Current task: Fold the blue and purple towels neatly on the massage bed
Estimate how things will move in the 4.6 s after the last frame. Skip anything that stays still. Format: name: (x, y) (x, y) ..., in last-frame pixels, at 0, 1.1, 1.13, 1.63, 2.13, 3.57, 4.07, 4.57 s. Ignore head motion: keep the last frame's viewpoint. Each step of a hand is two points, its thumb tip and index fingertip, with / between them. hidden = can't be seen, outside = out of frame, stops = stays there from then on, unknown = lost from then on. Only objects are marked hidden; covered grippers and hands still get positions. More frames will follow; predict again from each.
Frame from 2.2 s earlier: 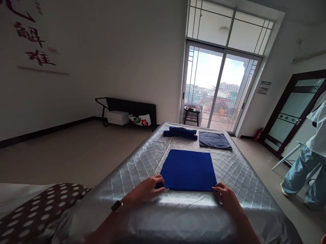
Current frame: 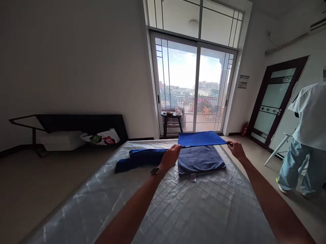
blue towel with white tag: (201, 139) (201, 157) stops
blue towel with green trim: (140, 162) (145, 162) (145, 162) (136, 172) outside outside outside outside
left hand: (180, 148)/(183, 148) outside/(133, 227) stops
right hand: (228, 145)/(225, 143) (174, 163)/(174, 158) (173, 164)/(173, 158) (161, 179)/(160, 178) outside unknown

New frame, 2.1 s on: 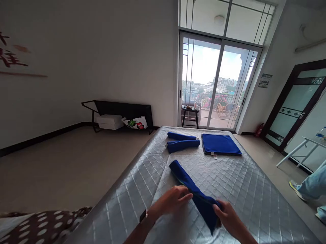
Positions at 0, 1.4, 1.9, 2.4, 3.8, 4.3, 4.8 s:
blue towel with green trim: (196, 192) (196, 236) (198, 208) (200, 182) (192, 198) stops

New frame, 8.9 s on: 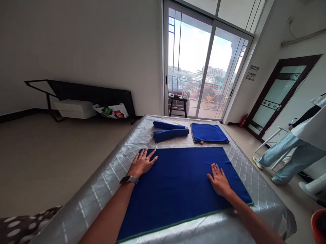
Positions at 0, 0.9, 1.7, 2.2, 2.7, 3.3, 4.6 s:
right hand: (208, 173)/(211, 164) (204, 159)/(205, 153) (218, 155)/(220, 149) (197, 161)/(198, 154) (222, 155)/(222, 151) (223, 170)/(224, 162) (216, 151)/(218, 146)

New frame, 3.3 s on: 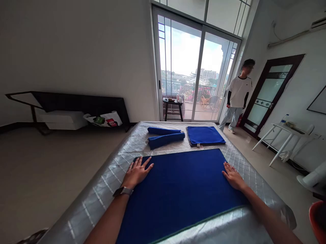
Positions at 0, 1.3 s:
right hand: (221, 171)/(221, 163) (213, 152)/(215, 147)

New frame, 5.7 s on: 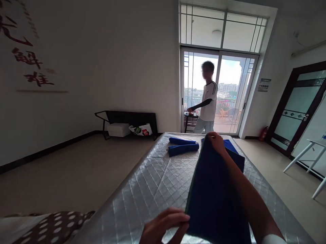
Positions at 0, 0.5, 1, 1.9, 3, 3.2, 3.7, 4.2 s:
blue towel with green trim: (216, 193) (205, 195) (193, 198) (185, 204) (182, 186) (184, 190) stops
right hand: (208, 135)/(206, 134) (202, 204)/(201, 200) outside (230, 162)/(224, 161) (209, 216)/(204, 220) (212, 221)/(207, 227) (204, 203)/(202, 197) (201, 207)/(204, 193)

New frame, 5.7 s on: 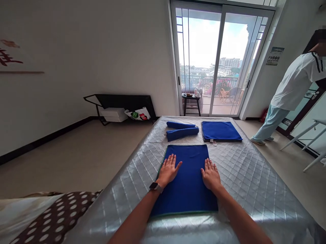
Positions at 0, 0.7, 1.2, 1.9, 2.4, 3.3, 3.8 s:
left hand: (181, 163)/(176, 156) (172, 163)/(165, 156) (192, 166)/(190, 156) (176, 150)/(171, 145) (197, 152)/(193, 146) (182, 150)/(177, 145) (180, 157)/(173, 152)
right hand: (202, 168)/(205, 159) (199, 150)/(203, 144) stops

